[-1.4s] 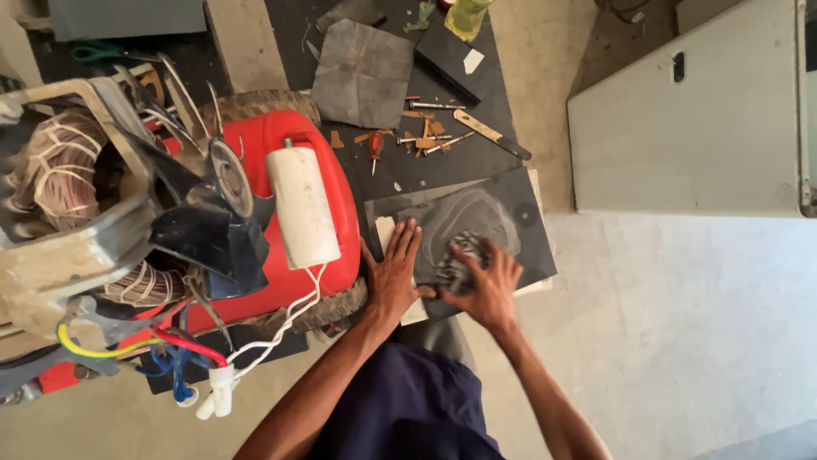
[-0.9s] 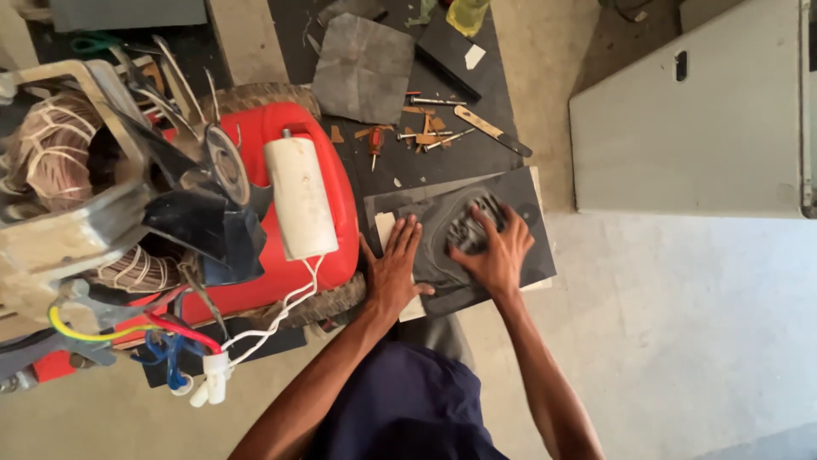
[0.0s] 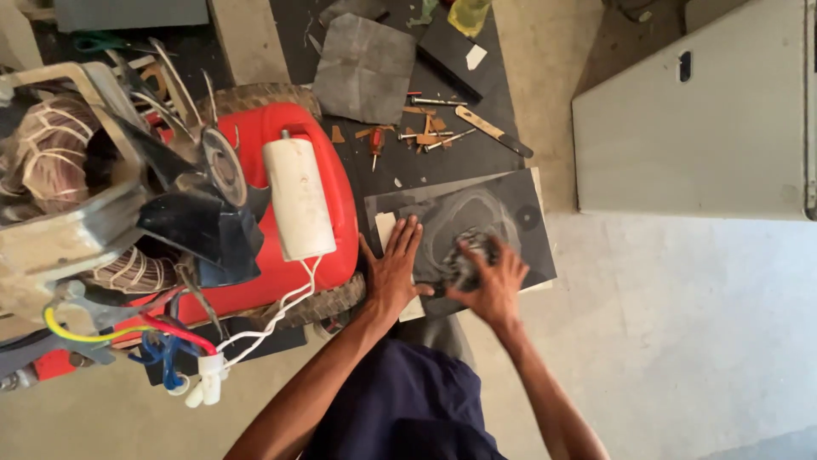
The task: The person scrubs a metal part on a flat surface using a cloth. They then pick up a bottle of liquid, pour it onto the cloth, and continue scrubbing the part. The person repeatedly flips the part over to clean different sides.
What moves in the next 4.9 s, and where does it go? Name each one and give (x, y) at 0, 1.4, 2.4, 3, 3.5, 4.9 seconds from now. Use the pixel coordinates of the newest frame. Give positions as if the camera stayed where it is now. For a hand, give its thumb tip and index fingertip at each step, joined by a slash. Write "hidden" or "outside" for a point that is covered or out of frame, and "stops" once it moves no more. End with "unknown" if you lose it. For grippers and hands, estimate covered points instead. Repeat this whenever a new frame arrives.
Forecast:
finned metal cylinder head: (471, 259) (474, 259) (468, 252) (466, 250) (467, 232) (463, 238)
right hand: (446, 295)/(461, 244) (450, 294)/(467, 245) (454, 286)/(465, 234) (460, 271)/(462, 232) (461, 253)/(463, 217) (450, 253)/(453, 223)

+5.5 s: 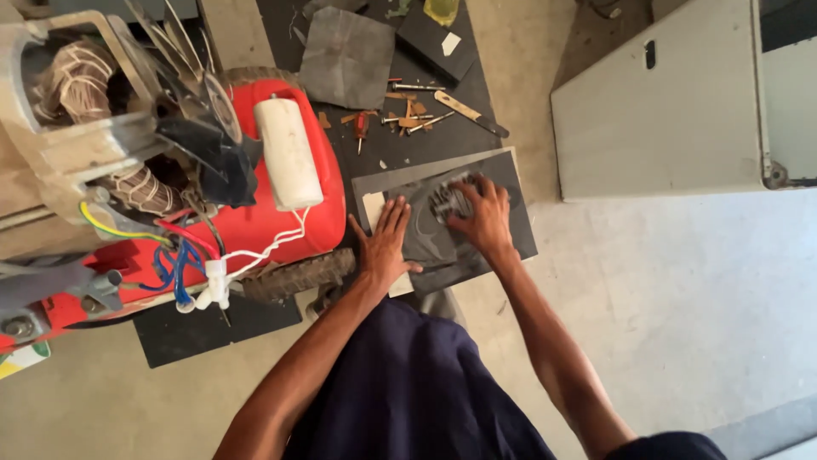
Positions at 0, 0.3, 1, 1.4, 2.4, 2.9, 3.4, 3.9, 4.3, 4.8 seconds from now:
finned metal cylinder head: (457, 201) (453, 237) (502, 254) (498, 264) (498, 262) (493, 258) (475, 244) (480, 264) (482, 266) (488, 275)
left hand: (419, 271)/(409, 208) (421, 270)/(409, 208) (420, 269)/(408, 206) (420, 270)/(408, 208) (421, 269)/(409, 206) (421, 265)/(416, 219) (431, 233)/(434, 220) (481, 279)/(457, 231) (469, 252)/(459, 244) (468, 250)/(464, 232)
right hand: (450, 221)/(453, 186) (447, 258)/(452, 223) (522, 255)/(494, 236) (513, 258)/(494, 235) (533, 281)/(531, 252) (503, 273)/(514, 231) (485, 284)/(512, 239) (521, 278)/(514, 258) (518, 277)/(511, 258) (538, 259)/(487, 243)

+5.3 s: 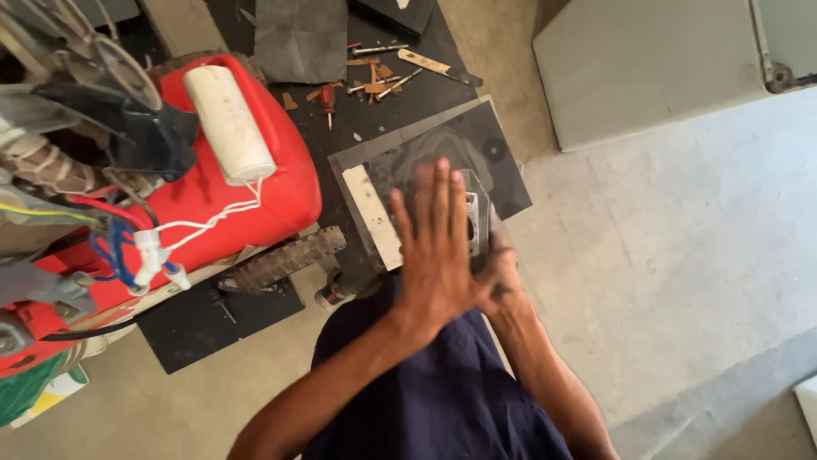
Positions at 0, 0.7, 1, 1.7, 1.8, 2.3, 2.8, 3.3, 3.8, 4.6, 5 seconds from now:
finned metal cylinder head: (465, 221) (455, 193) (472, 207) (494, 196) (491, 197) (478, 203) (489, 198) (483, 207) (475, 218) (480, 220) (499, 226)
left hand: (514, 248)/(457, 171) (548, 255)/(524, 178) (505, 218)/(455, 144) (483, 287)/(484, 248) (482, 275)/(480, 234) (514, 279)/(495, 216) (521, 298)/(516, 229) (515, 250)/(470, 159) (505, 197)/(471, 166) (463, 179)/(478, 156) (386, 182)/(385, 161)
right hand: (497, 202)/(450, 194) (496, 208)/(461, 199) (503, 213)/(470, 202) (510, 221)/(480, 207) (509, 220)/(479, 207) (512, 224)/(484, 208) (517, 223)/(489, 206) (513, 230)/(489, 210) (518, 229)/(494, 208) (542, 232)/(512, 200) (535, 208)/(505, 178)

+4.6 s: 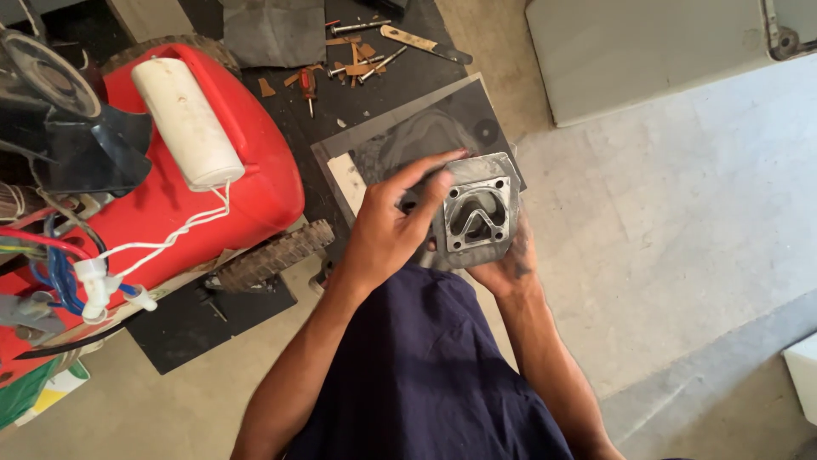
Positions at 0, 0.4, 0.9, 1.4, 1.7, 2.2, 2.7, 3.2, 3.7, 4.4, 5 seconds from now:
finned metal cylinder head: (472, 212) (493, 214) (444, 163) (437, 150) (449, 147) (432, 166) (452, 161) (433, 151) (453, 173) (455, 159) (437, 175)
left hand: (452, 174)/(468, 147) (373, 174)/(372, 151) (393, 188)/(374, 163) (396, 182)/(380, 156) (397, 184)/(381, 157) (392, 181)/(381, 152) (393, 182)/(381, 152) stops
right hand: (538, 220)/(507, 186) (531, 195)/(499, 163) (425, 181)/(433, 144) (410, 161)/(425, 133) (423, 160)/(435, 133) (407, 186)/(413, 160) (429, 179)/(437, 156) (407, 172)/(411, 145) (431, 192)/(436, 164) (433, 179)/(438, 152) (415, 198)/(419, 171)

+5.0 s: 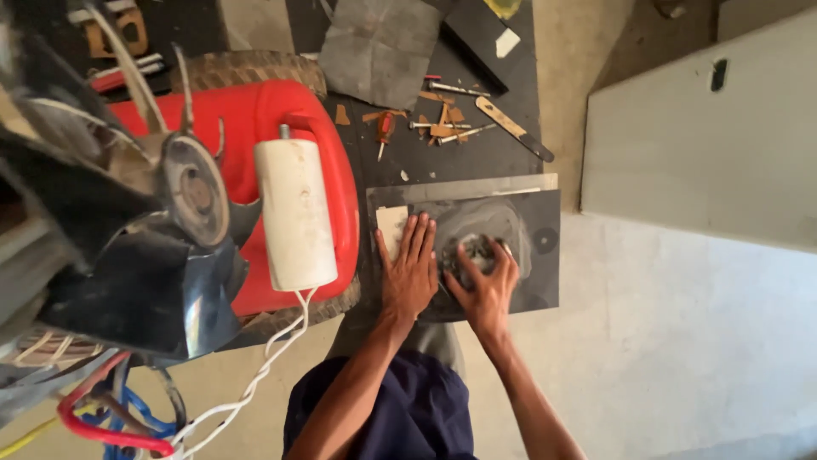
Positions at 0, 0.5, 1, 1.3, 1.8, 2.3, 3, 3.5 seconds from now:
finned metal cylinder head: (475, 259) (511, 237) (474, 252) (484, 235) (495, 273) (497, 229) (498, 230) (479, 266)
right hand: (445, 273)/(459, 250) (483, 244)/(501, 224) (438, 261)/(453, 239) (450, 240)/(466, 218) (466, 283)/(480, 259) (467, 237)/(486, 215) (466, 236)/(483, 214) (450, 281)/(462, 255)

